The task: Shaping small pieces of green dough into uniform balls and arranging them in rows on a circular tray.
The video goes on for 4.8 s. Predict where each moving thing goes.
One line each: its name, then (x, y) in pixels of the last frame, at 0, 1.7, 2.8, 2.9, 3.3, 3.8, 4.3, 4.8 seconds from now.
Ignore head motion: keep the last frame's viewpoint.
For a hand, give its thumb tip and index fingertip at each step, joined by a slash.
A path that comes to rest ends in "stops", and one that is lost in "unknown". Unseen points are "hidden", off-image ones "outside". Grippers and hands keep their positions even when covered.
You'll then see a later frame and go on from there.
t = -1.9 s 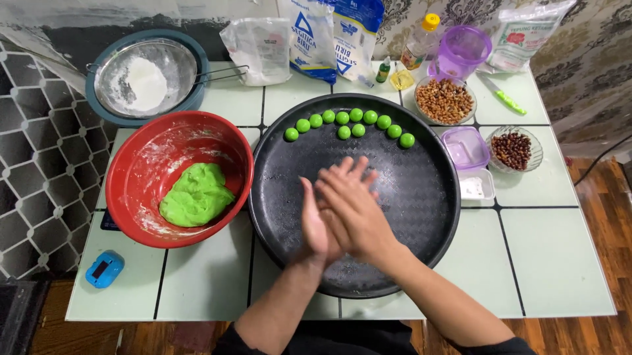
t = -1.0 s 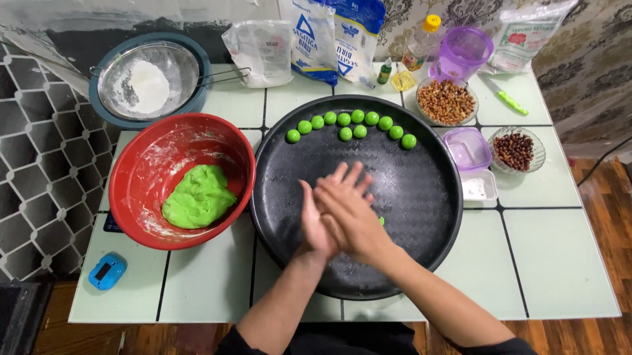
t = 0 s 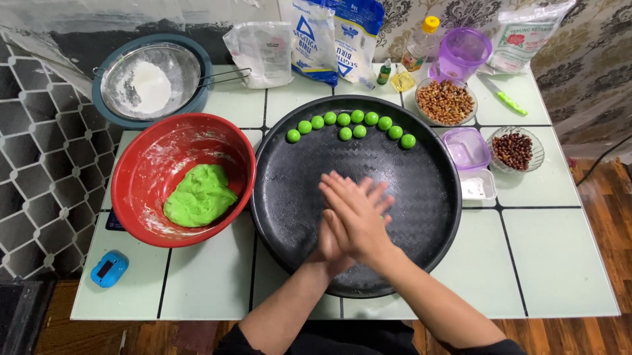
left hand: (324, 191)/(364, 177) (305, 185)/(351, 168) (297, 179)/(347, 158) (297, 179)/(348, 157) (299, 179)/(348, 158) (303, 178)/(352, 160) (301, 175)/(353, 157) (298, 174)/(344, 153)
right hand: (329, 215)/(323, 189) (320, 223)/(308, 202) (342, 251)/(343, 207) (338, 250)/(335, 209) (342, 251)/(335, 210) (341, 246)/(336, 211) (342, 243)/(343, 205) (339, 249)/(336, 209)

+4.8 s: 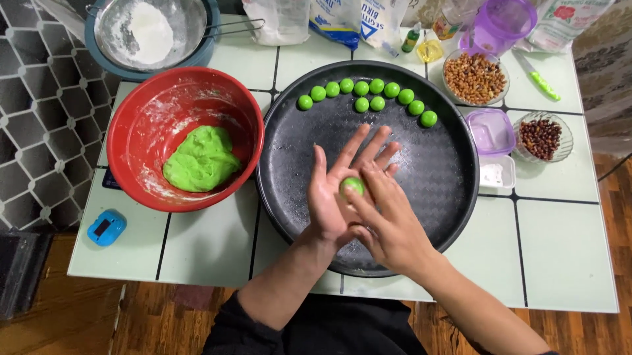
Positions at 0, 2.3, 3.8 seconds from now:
green dough ball: (352, 187) hidden (355, 204)
left hand: (314, 145)/(366, 125) (323, 164)/(376, 150) (316, 165)/(370, 146)
right hand: (354, 229)/(354, 187) (329, 211)/(322, 184) (354, 207)/(352, 165)

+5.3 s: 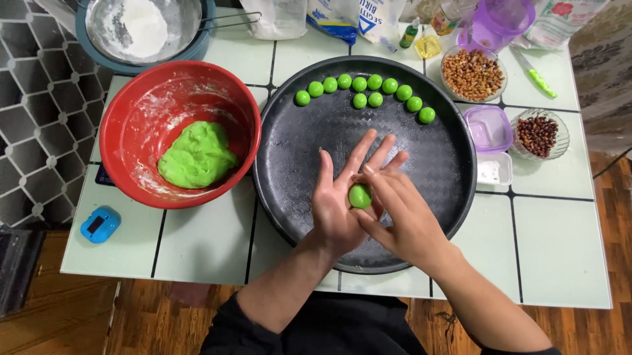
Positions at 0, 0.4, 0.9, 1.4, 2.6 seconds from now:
green dough ball: (359, 195) (361, 196) (362, 194) (362, 191) (355, 179)
left hand: (317, 149)/(371, 130) (319, 148)/(376, 127) (323, 143)/(382, 122) (319, 142)/(381, 119) (305, 143)/(356, 107)
right hand: (355, 211)/(366, 166) (356, 211)/(371, 165) (360, 209)/(377, 163) (364, 207)/(390, 161) (365, 228)/(374, 183)

